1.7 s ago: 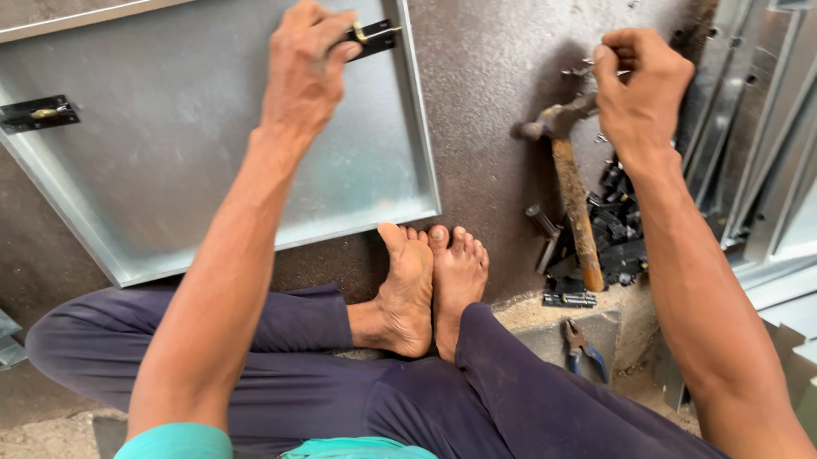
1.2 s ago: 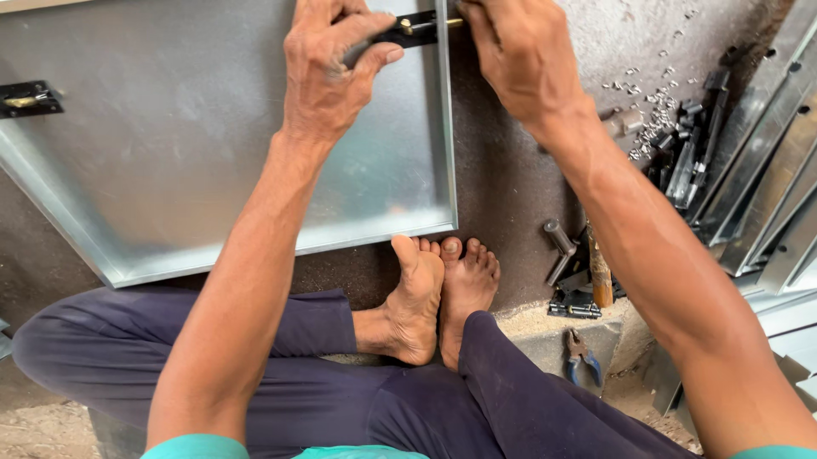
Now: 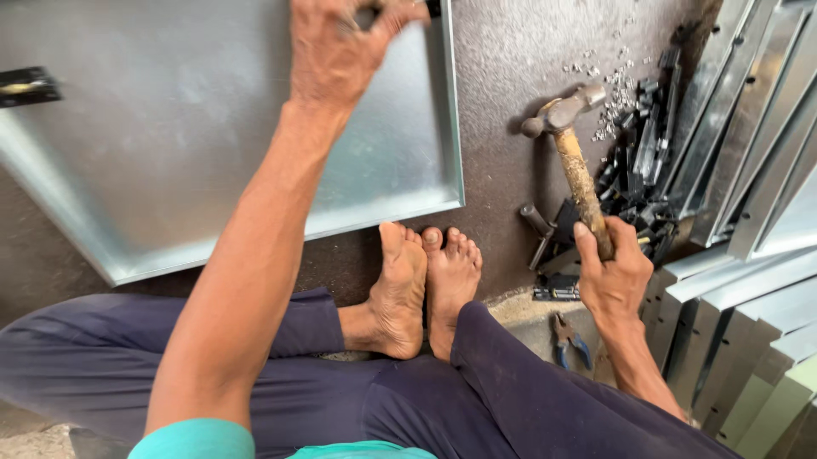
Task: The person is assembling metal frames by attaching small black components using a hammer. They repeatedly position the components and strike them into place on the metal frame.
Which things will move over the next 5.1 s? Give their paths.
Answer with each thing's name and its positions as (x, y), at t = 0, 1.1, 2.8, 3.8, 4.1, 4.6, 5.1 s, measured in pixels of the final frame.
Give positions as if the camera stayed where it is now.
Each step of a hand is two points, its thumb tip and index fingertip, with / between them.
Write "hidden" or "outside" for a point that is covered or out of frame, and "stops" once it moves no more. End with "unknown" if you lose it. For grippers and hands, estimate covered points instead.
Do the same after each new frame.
wooden-handled ball-peen hammer: (581, 185) (635, 84) (549, 158) (552, 88) (654, 123) (575, 150) (762, 87)
black latch with brass bolt: (415, 8) (412, 15) outside stops
thin steel punch: (540, 250) (540, 250) hidden outside (464, 78) (569, 186) (569, 186)
short thick steel punch: (535, 219) (535, 219) (535, 219) (535, 219) (535, 219) outside outside
left hand: (423, 22)/(395, 9) (401, 42)/(397, 14) outside outside (502, 130)/(518, 104) outside outside
right hand: (581, 230)/(599, 223) (607, 140)/(578, 164) (554, 206)/(546, 238) (581, 139)/(577, 174) (662, 196)/(638, 227) (588, 214)/(575, 237) (738, 202)/(647, 187)

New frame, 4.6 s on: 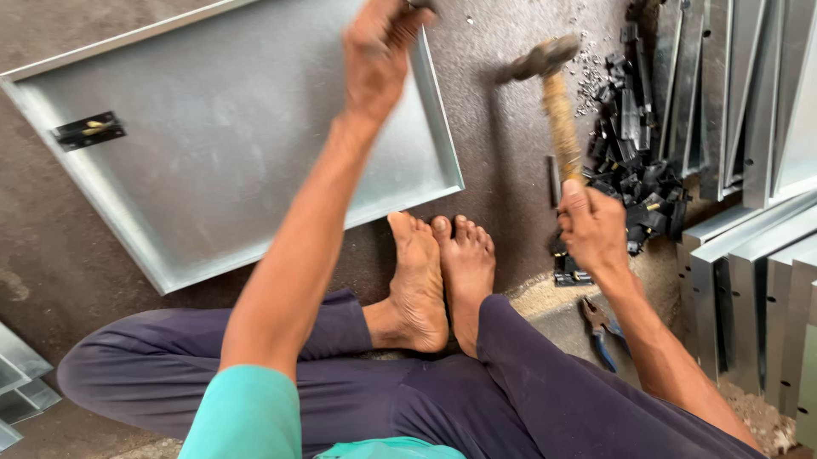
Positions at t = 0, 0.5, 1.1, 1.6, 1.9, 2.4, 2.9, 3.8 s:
shallow galvanized metal tray: (240, 128) (240, 128) (240, 128) (240, 128) (240, 128) (240, 128) (275, 139) (262, 128)
wooden-handled ball-peen hammer: (563, 138) (698, 40) (811, 50) (568, 197) (564, 214) stops
short thick steel punch: (411, 13) outside outside (597, 155) stops
left hand: (433, 13)/outside outside outside (415, 46)/outside (411, 42)/outside (391, 60)/(380, 28) (369, 235)/(353, 227) (360, 225)/(343, 227)
right hand: (579, 192)/(573, 217) (674, 137)/(603, 143) (690, 83)/(618, 75) (593, 224)/(612, 223) (539, 42)/(541, 35) (583, 15)/(582, 7) (558, 64)/(549, 59) (549, 232)/(576, 218)

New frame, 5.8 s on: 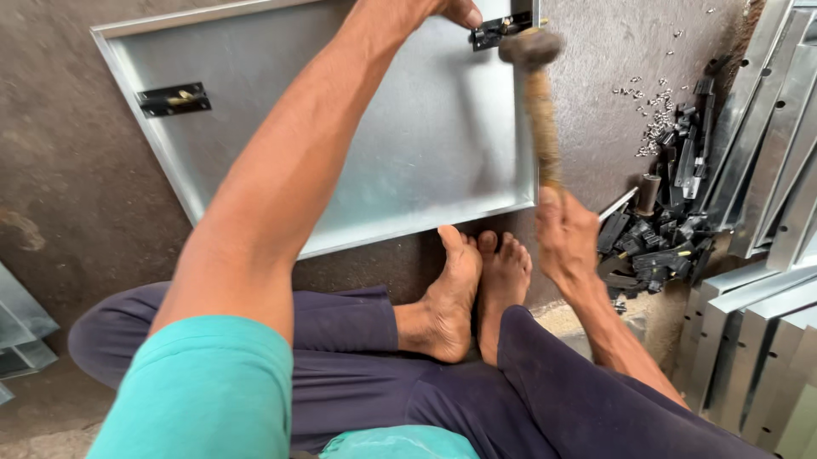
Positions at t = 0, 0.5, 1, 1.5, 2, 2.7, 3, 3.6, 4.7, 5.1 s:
shallow galvanized metal tray: hidden hidden hidden (323, 117) (306, 125) outside outside outside hidden hidden
shallow galvanized metal tray: outside outside outside outside outside hidden hidden hidden (716, 196) (281, 194)
wooden-handled ball-peen hammer: (544, 140) (626, 96) outside (615, 162) (578, 162) stops
right hand: (548, 183)/(545, 211) (588, 195)/(570, 203) (669, 183)/(616, 179) (612, 220)/(615, 233) (448, 229)/(452, 186) (263, 308)/(246, 295) (286, 306)/(283, 294) (286, 266)/(289, 251) (619, 229)/(625, 197) outside

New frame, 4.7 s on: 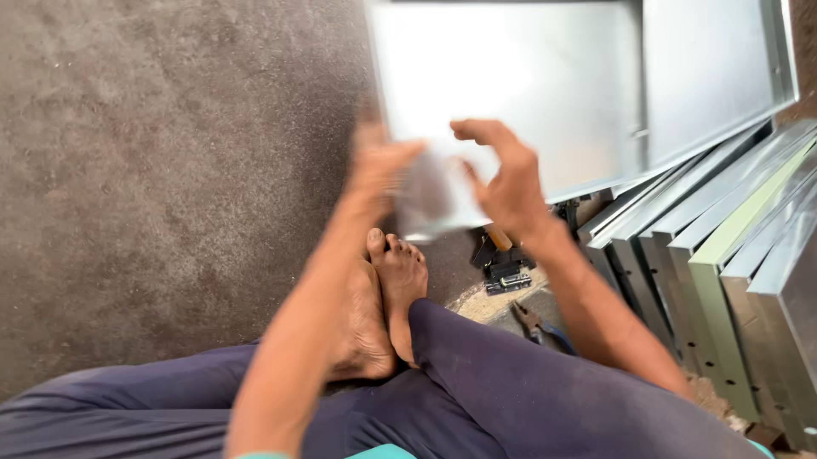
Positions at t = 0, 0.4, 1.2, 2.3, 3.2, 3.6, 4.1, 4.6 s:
shallow galvanized metal tray: (508, 102) (195, 199) (99, 196) (134, 196) (138, 173) stops
wooden-handled ball-peen hammer: (495, 232) (495, 232) (495, 232) (394, 131) (454, 204) stops
black latch with brass bolt: hidden hidden hidden hidden hidden (540, 178) (280, 185) (247, 153)
left hand: (439, 145)/(420, 107) (179, 270)/(153, 231) (314, 239)/(287, 247) (291, 231)/(279, 257) (317, 236)/(274, 250) (394, 213)/(386, 208) (293, 200)/(264, 169) (247, 170)/(230, 142)
right hand: (472, 155)/(466, 131) outside (449, 201)/(468, 176) (392, 149)/(389, 128) (480, 202)/(483, 194) (544, 192)/(544, 182) (463, 124)/(468, 110) (478, 121)/(476, 120)

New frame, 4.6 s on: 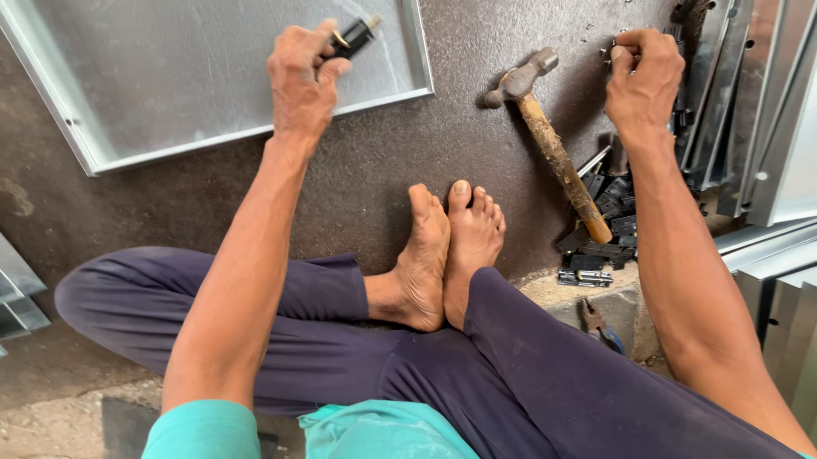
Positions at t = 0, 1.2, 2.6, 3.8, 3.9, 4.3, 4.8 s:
wooden-handled ball-peen hammer: (557, 156) (557, 156) (496, 53) (654, 107) (627, 104) (619, 134) (570, 149)
black latch with brass bolt: (351, 38) (421, 18) (434, 1) (434, 11) stops
left hand: (347, 59)/(337, 20) (413, 26)/(404, 15) (418, 0)/(405, 10) (510, 91)/(521, 77) (507, 87)/(520, 65) (507, 116)/(513, 92) unknown
right hand: (625, 47)/(623, 45) (441, 26)/(450, 31) (504, 112)/(509, 139) (635, 171)/(609, 201) (620, 165)/(596, 195) (609, 185)/(588, 214) (576, 197)/(567, 225)

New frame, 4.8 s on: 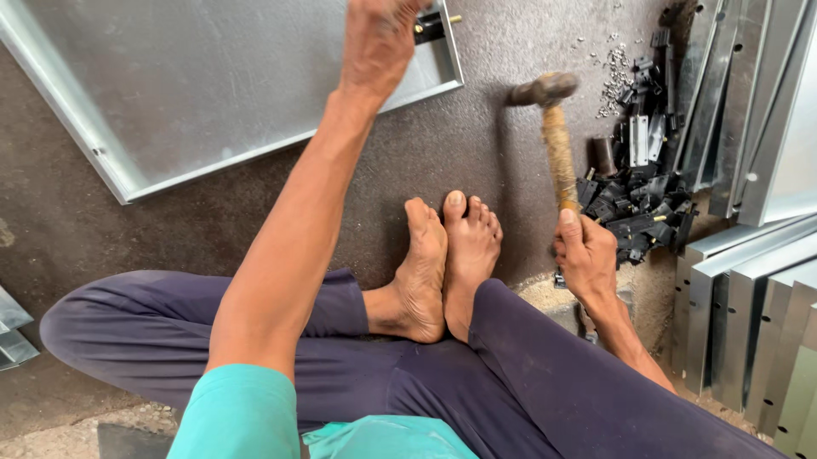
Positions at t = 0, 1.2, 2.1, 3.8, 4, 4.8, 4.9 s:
shallow galvanized metal tray: (223, 57) (223, 57) (223, 57) (223, 57) (223, 57) (240, 59) (244, 63)
wooden-handled ball-peen hammer: (560, 163) (661, 145) (558, 153) (594, 177) stops
short thick steel punch: (603, 156) (477, 10) outside (560, 202) stops
right hand: (569, 213)/(560, 240) (636, 195)/(617, 213) (567, 200)/(556, 228) outside outside (554, 150)/(581, 120) (581, 205)/(619, 177)

